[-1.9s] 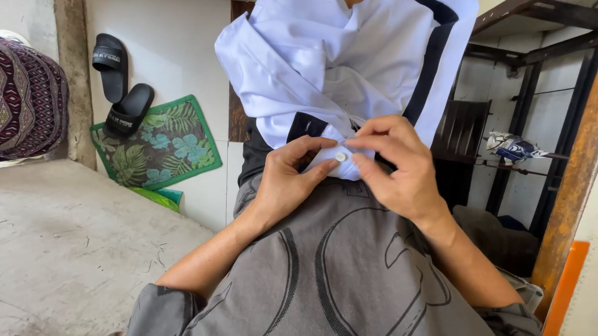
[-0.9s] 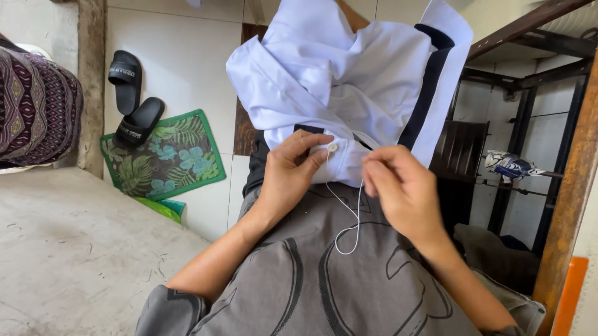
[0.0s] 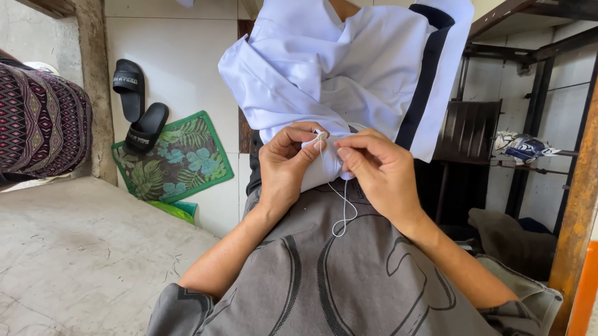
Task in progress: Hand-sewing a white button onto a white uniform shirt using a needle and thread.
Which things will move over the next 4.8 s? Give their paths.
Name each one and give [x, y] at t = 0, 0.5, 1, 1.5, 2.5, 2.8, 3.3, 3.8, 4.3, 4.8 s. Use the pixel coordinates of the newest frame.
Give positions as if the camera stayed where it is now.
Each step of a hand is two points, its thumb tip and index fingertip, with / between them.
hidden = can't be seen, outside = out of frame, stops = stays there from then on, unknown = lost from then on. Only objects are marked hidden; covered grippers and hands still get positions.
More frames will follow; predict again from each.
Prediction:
white uniform shirt with black trim: [341, 84] [343, 80] [344, 78] [346, 83] [348, 74] [350, 78] [313, 69] [303, 86] [295, 86] [298, 88]
needle with white thread: [340, 173] [335, 168] [366, 136] [469, 179] [340, 152] [363, 115] [315, 63] [276, 44] [272, 50] [280, 52]
small white button: [322, 135] [331, 148] [339, 152] [319, 139] [336, 149] [351, 103] [312, 68] [275, 34] stops
left hand: [322, 141]/[317, 140] [332, 151]/[328, 149] [336, 154]/[338, 152] [314, 144]/[316, 141] [331, 145]/[335, 153] [317, 129]/[325, 129] [277, 48]/[290, 25] [273, 67]/[277, 72] [265, 58]/[270, 35] [274, 73]/[269, 33]
right hand: [341, 148]/[338, 147] [337, 153]/[337, 151] [394, 105]/[383, 113] [584, 172]/[574, 155] [338, 170]/[343, 179] [361, 132]/[366, 141] [303, 86]/[306, 91] [284, 40]/[282, 50] [275, 50]/[275, 58] [284, 51]/[281, 60]

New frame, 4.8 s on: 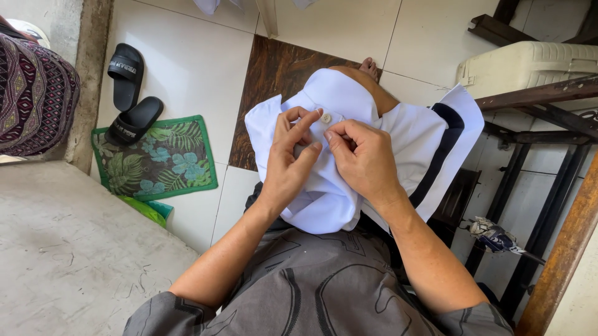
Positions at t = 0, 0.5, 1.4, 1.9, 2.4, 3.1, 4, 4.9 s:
white uniform shirt with black trim: [336, 168] [344, 156] [354, 165] [343, 160] [347, 165] [342, 166] [340, 165] [344, 158]
needle with white thread: [327, 132] [342, 135] [353, 144] [349, 120] [339, 143] [335, 131] [333, 135] [345, 145]
small white button: [326, 118] [330, 123] hidden hidden [347, 128] stops
left hand: [316, 148]/[321, 111] [322, 125]/[326, 121] [348, 153]/[340, 152] [331, 111]/[322, 113] [332, 150]/[338, 149] [318, 152]/[326, 156] [318, 154]/[328, 150] [332, 133]/[331, 130]
right hand: [331, 132]/[327, 139] [352, 139]/[347, 147] [378, 100]/[374, 109] [362, 119]/[357, 129] [347, 141]/[340, 147] [343, 128]/[337, 137] [337, 134]/[333, 141] [352, 152]/[347, 157]

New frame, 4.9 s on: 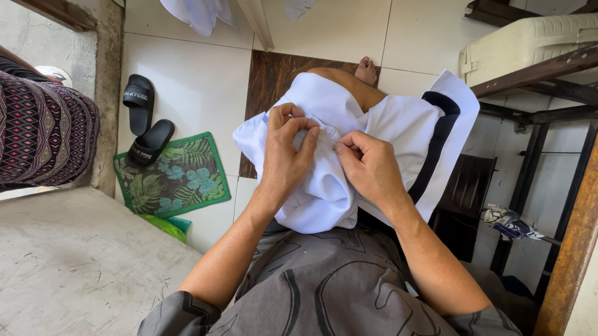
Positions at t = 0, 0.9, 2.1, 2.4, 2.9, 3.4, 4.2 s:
white uniform shirt with black trim: [332, 154] [339, 145] [341, 155] [335, 162] [336, 162] [336, 163] [353, 147]
needle with white thread: [333, 142] [342, 144] [337, 142] [328, 137] [329, 137] [331, 135] [372, 146]
small white button: [317, 124] [317, 124] [317, 124] [332, 122] [336, 121] [335, 120] hidden
left hand: [317, 131]/[316, 129] [334, 140]/[328, 147] [327, 147]/[336, 142] [320, 151]/[332, 125] [316, 156]/[335, 123] [319, 153]/[333, 123] [335, 131]/[333, 132]
right hand: [340, 148]/[336, 153] [365, 128]/[360, 133] [349, 143]/[343, 148] [329, 139]/[325, 145] [330, 138]/[327, 143] [333, 139]/[328, 145] [394, 125]/[388, 127]

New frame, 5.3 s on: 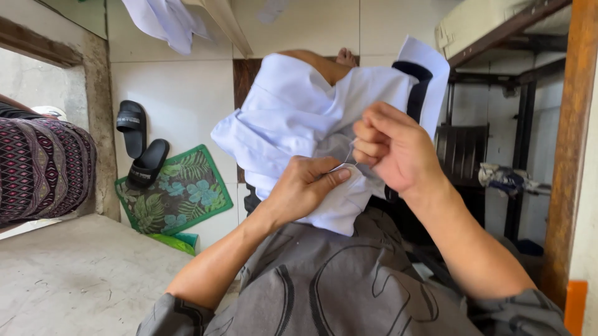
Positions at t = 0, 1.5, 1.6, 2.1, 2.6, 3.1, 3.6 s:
white uniform shirt with black trim: [322, 131] [333, 121] stops
needle with white thread: [346, 159] [397, 165] [394, 169] [392, 154] [361, 153] [372, 179] [383, 172]
left hand: [343, 174]/[344, 183] [405, 174]/[405, 169] [392, 184]/[389, 182] [365, 171]/[368, 178] [363, 136]/[368, 140] [364, 177]/[365, 185] [380, 181]/[361, 181]
right hand: [372, 117]/[375, 124] [411, 162]/[405, 174] [411, 158]/[403, 175] [423, 134]/[417, 150] [346, 183]/[341, 189] [384, 182]/[375, 192] [394, 163]/[387, 170]

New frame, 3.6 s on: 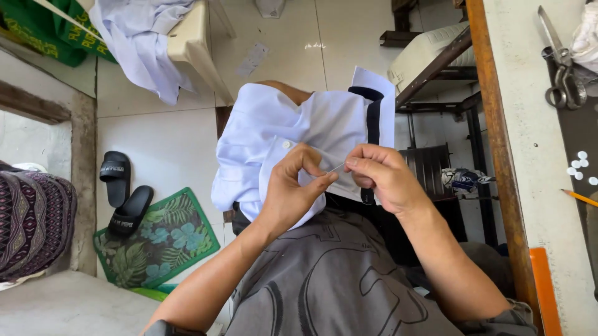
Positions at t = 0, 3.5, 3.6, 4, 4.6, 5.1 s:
white uniform shirt with black trim: [299, 140] hidden hidden hidden [259, 138] [298, 113]
right hand: [348, 160]/[344, 167] outside outside outside [322, 96]/[317, 70] [337, 137]/[337, 133]

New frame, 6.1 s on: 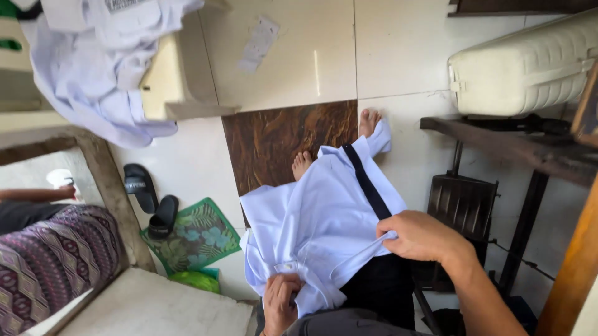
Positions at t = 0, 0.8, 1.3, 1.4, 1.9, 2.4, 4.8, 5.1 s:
white uniform shirt with black trim: [313, 229] [312, 298] [312, 298] [312, 298] [312, 298] [288, 271] outside outside
needle with white thread: hidden [350, 299] [358, 279] [361, 277] [425, 278] hidden hidden hidden
left hand: [302, 288]/[299, 290] [340, 301]/[336, 307] [234, 262]/[217, 276] [235, 260]/[219, 275] [313, 277]/[306, 265] [197, 290]/[185, 284] outside outside
right hand: [391, 244]/[385, 243] [367, 300]/[349, 250] [414, 283]/[411, 277] [417, 282]/[414, 276] [542, 310]/[531, 303] [383, 279]/[384, 278] unknown

